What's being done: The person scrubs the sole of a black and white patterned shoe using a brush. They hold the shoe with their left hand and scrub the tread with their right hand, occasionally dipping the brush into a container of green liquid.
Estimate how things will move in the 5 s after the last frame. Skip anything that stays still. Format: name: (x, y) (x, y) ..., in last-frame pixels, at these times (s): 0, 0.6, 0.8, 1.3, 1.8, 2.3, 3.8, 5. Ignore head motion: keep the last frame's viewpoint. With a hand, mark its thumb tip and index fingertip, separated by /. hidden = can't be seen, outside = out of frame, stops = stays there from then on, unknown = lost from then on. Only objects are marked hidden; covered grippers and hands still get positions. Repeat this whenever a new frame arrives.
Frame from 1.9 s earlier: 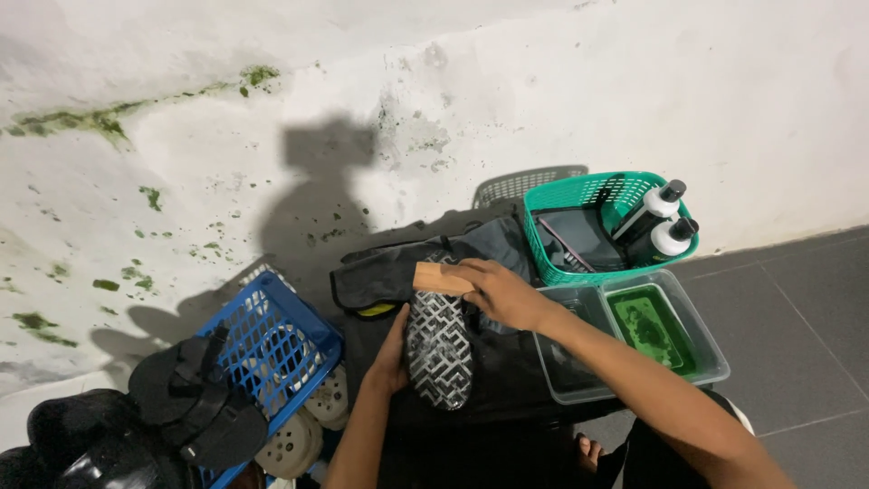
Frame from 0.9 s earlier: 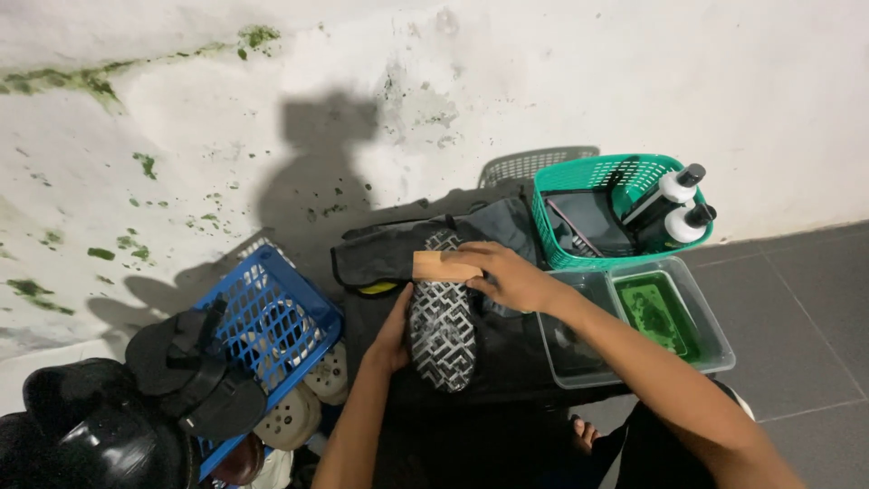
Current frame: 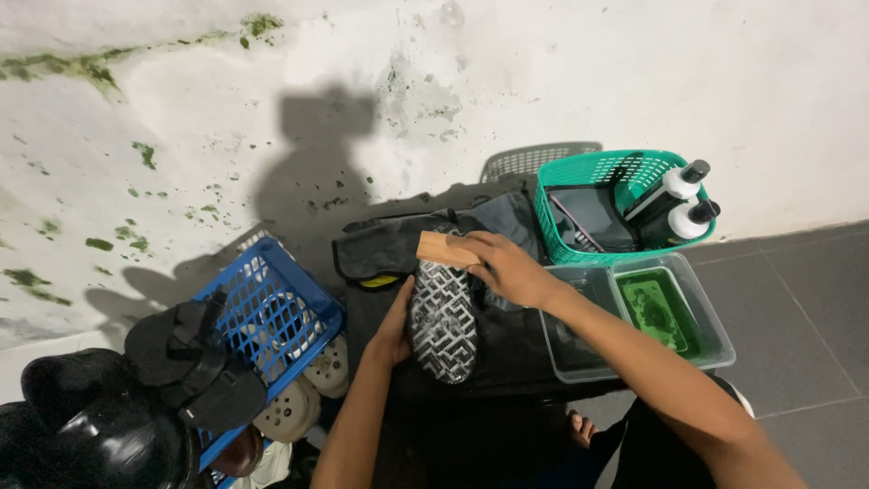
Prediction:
wooden scrub brush: (451, 250) (454, 247) (451, 252) (450, 256) (451, 253) (450, 255) (448, 260) (465, 223)
right hand: (472, 264)/(446, 237) (471, 268)/(451, 243) (472, 266)/(448, 240) (469, 271)/(446, 245) (469, 268)/(443, 241) (468, 268)/(443, 241) (471, 272)/(442, 249) (471, 248)/(465, 221)

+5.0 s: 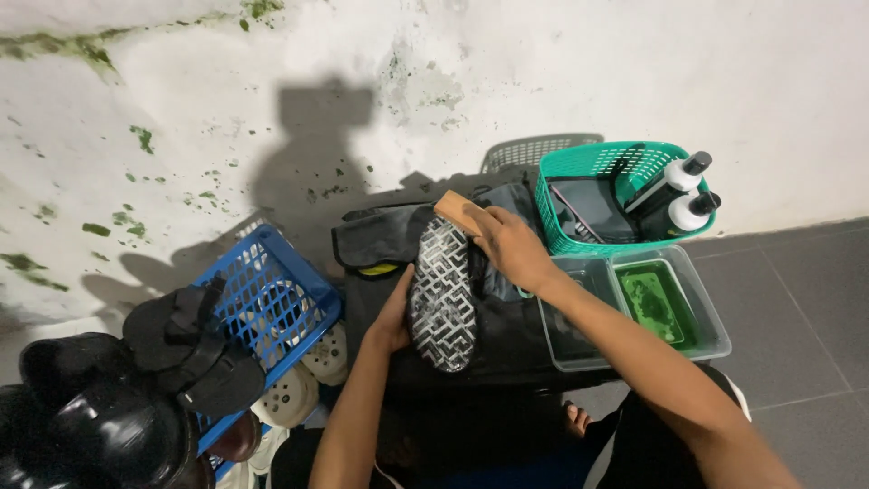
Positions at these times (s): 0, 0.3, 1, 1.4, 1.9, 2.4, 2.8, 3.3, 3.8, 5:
wooden scrub brush: (466, 216) (465, 226) (456, 243) (476, 262) (474, 267) (450, 261) (444, 267) (445, 285) (451, 318) (481, 314)
right hand: (471, 241)/(466, 214) (479, 243)/(464, 216) (474, 252)/(458, 231) (501, 272)/(477, 249) (502, 281)/(466, 258) (474, 283)/(452, 253) (464, 288)/(449, 269) (471, 302)/(447, 288) (486, 322)/(448, 303) (512, 305)/(470, 288)

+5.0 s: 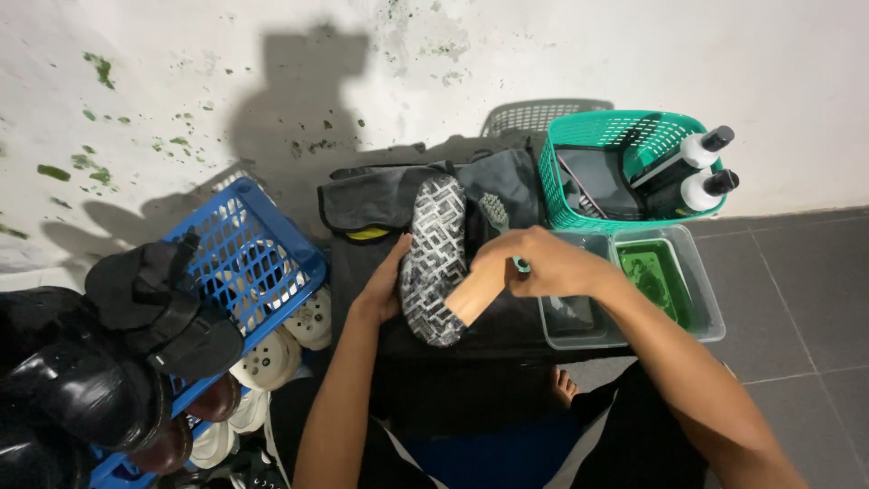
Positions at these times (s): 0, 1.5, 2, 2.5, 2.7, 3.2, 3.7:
wooden scrub brush: (477, 291) (482, 202) (482, 185) (473, 174) (449, 196) (479, 211) (477, 223)
right hand: (510, 282)/(467, 262) (494, 232)/(484, 188) (492, 213)/(489, 188) (481, 205)/(483, 186) (466, 218)/(470, 206) (496, 237)/(489, 204) (499, 245)/(487, 212)

